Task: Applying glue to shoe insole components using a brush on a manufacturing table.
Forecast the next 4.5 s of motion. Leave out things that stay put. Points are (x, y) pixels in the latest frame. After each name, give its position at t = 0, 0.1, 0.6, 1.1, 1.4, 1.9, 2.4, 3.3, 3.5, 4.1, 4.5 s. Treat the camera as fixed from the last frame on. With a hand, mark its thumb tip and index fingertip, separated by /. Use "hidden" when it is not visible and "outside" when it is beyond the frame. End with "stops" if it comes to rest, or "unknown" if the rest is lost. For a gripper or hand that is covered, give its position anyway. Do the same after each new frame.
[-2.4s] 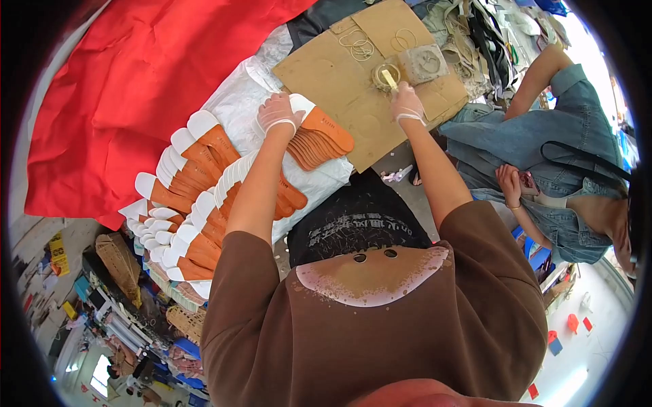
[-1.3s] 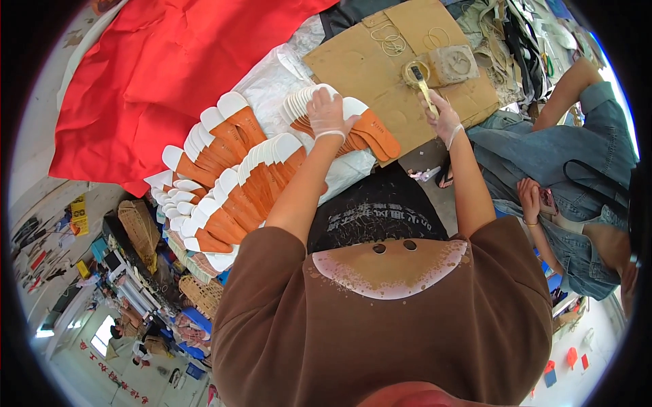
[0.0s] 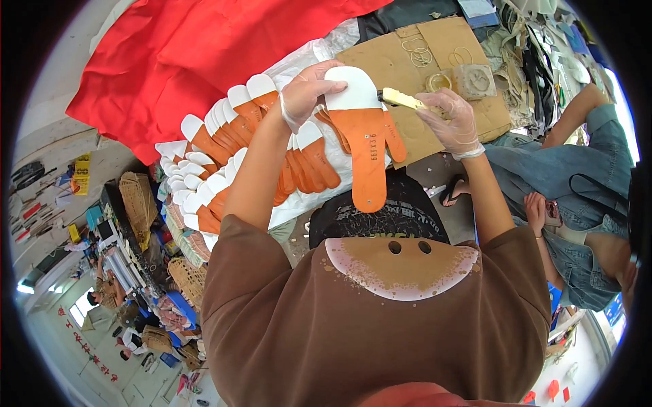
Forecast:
cream-handled glue brush: (403, 100) (397, 105) (436, 93) (441, 82) (389, 117) (410, 93) (382, 74) (409, 90) (378, 126) (363, 84) (420, 37)
orange insole with white toe: (362, 135) (362, 135) (340, 76) (367, 92) (358, 77) (350, 69) (353, 133) (359, 96) (357, 90) (357, 97) (381, 104)
left hand: (344, 84)/(352, 75) (340, 80)/(349, 72) (285, 77)/(280, 57) (350, 133)/(327, 128) (353, 122)/(332, 125) (342, 74)/(341, 69) (338, 67)/(351, 67) (336, 107)/(322, 101) (338, 104)/(324, 102) (363, 97)/(349, 84) (372, 118)/(365, 105)
right hand: (420, 110)/(423, 102) (416, 115)/(417, 107) (445, 114)/(445, 111) (443, 103)/(449, 102) (401, 135)/(405, 127) (424, 102)/(416, 103) (395, 91)/(399, 84) (414, 113)/(420, 112) (396, 135)/(401, 128) (368, 108)/(381, 88) (400, 71)/(415, 61)

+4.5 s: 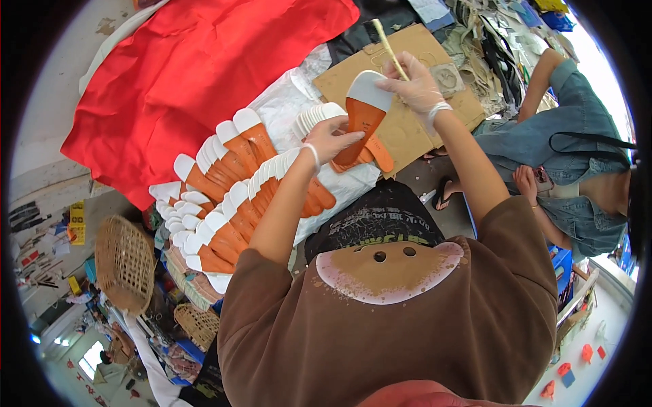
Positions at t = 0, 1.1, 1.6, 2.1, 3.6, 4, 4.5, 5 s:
cream-handled glue brush: (389, 49) (382, 99) (378, 123) (369, 87) (390, 107) (398, 106) (421, 102) (460, 136)
orange insole with white toe: (364, 118) (346, 155) (342, 154) (327, 125) (277, 121) (235, 137) (236, 135) (248, 147)
left hand: (359, 132)/(349, 123) (350, 155)/(356, 147) (348, 155)/(357, 148) (320, 148)/(320, 140) (285, 135)/(283, 130) (243, 138)/(239, 138) (251, 140)/(232, 148) (237, 131)/(220, 137)
right hand: (377, 83)/(388, 71) (396, 110)/(407, 105) (399, 117)/(405, 112) (386, 97)/(395, 100) (402, 120)/(403, 123) (409, 118)/(410, 123) (428, 117)/(428, 123) (460, 143)/(450, 148)

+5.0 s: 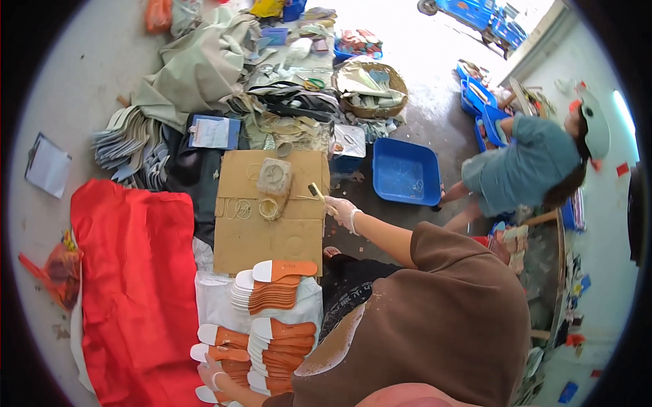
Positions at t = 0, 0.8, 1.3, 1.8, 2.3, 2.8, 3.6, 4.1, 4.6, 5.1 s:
cream-handled glue brush: (319, 194) (274, 209) (272, 211) (281, 237) (261, 230) (260, 240) (262, 197) (267, 218) (260, 217) (245, 224)
orange insole with white toe: (284, 270) (284, 270) (284, 270) (271, 276) (256, 262) (260, 275) (235, 243) (209, 251) (228, 243) (260, 269)
left hand: (209, 349)/(204, 360) (267, 277)/(245, 276) (264, 278)/(248, 275) (249, 282)/(239, 278) (221, 256)/(224, 252) (211, 263)/(216, 257) (251, 278)/(233, 273) (239, 272)/(228, 274) (226, 247)/(219, 242) (222, 250)/(224, 236)
right hand: (325, 198)/(324, 209) (281, 214)/(288, 212) (279, 218)/(285, 217) (285, 226)/(290, 231) (276, 224)/(276, 224) (272, 229)/(269, 223) (276, 205)/(279, 204) (282, 216)/(281, 224) (270, 211)/(272, 221) (261, 226)/(263, 224)

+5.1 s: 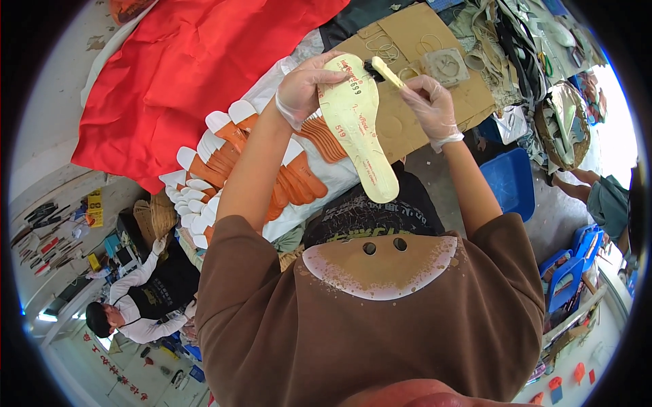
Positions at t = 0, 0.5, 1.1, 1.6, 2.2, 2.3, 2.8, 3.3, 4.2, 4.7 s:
cream-handled glue brush: (389, 75) (386, 139) (401, 89) (413, 67) (411, 27) (418, 30) (408, 60) (405, 103) (437, 71) (381, 113)
orange insole with white toe: (356, 124) (337, 121) (354, 84) (344, 82) (382, 89) (384, 94) (380, 114) (370, 119) (362, 124) (342, 103)
left hand: (345, 72)/(360, 62) (314, 65)/(330, 55) (336, 98)/(313, 89) (340, 90)/(324, 82) (371, 103)/(355, 82) (381, 108)/(375, 97) (379, 117)/(382, 113) (367, 124)/(373, 120) (354, 132)/(355, 128) (324, 111)/(326, 111)
right hand: (401, 94)/(404, 94) (409, 136)/(413, 129) (407, 109)/(412, 111) (409, 97)/(414, 94) (395, 60)/(412, 51) (399, 63)/(415, 53) (417, 77)/(430, 74) (428, 104)/(438, 98) (447, 92)/(450, 96) (397, 125)/(409, 130)

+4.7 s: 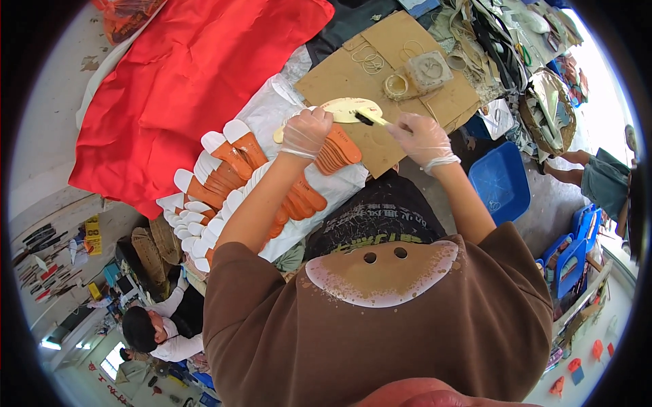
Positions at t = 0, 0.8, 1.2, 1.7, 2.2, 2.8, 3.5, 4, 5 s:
cream-handled glue brush: (374, 118) (382, 124) (409, 87) (395, 95) (420, 104) (396, 94) (401, 102) (408, 107) (401, 140)
orange insole with white toe: (336, 112) (316, 132) (228, 124) (237, 136) (237, 126) (256, 124) stops
orange insole with white toe: (343, 143) (343, 143) (343, 143) (343, 143) (343, 143) (343, 143) (343, 143) (335, 136) (345, 124)
left hand: (318, 122)/(320, 122) (315, 138)/(318, 129) (248, 128)/(245, 130) (253, 137)/(246, 143) (268, 128)/(253, 133) (318, 125)/(306, 112) (331, 141)/(324, 124) (326, 128)/(316, 117) (304, 76)/(309, 77)
right hand: (390, 128)/(402, 132) (406, 129)/(414, 126) (420, 100)/(420, 108) (407, 109)/(411, 117) (426, 114)/(431, 119) (400, 106)/(407, 108) (406, 107)/(398, 113) (418, 109)/(410, 117) (420, 142)/(422, 137)

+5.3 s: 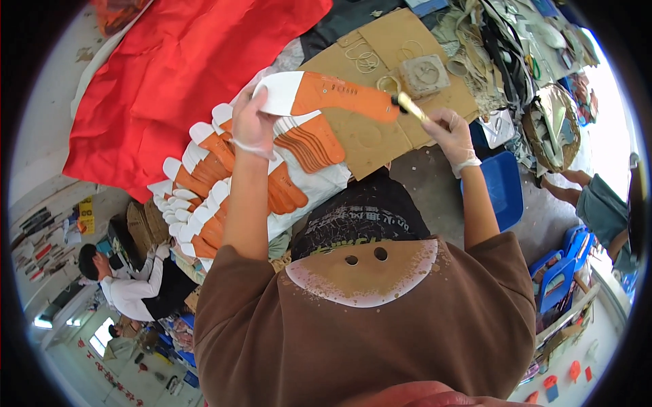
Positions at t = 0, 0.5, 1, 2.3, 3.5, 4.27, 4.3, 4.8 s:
cream-handled glue brush: (413, 108) (428, 90) (380, 127) (374, 107) (394, 91) (391, 56) (392, 62) (373, 114)
orange insole with white toe: (324, 94) (356, 106) (330, 78) (339, 136) (333, 97) (364, 126) (364, 128) (353, 141)
left hand: (265, 90)/(270, 82) (332, 147)/(315, 115) (329, 123)/(302, 104) (318, 81)/(336, 74) (328, 110)/(315, 104) (363, 139)/(363, 126) (362, 139)/(362, 128) (352, 150)/(356, 142)
right hand: (422, 128)/(425, 128) (426, 109)/(433, 110) (389, 142)/(390, 145) (392, 121)/(397, 113) (390, 125)/(401, 114) (389, 81)/(402, 75) (389, 86)/(402, 79) (393, 115)/(403, 107)

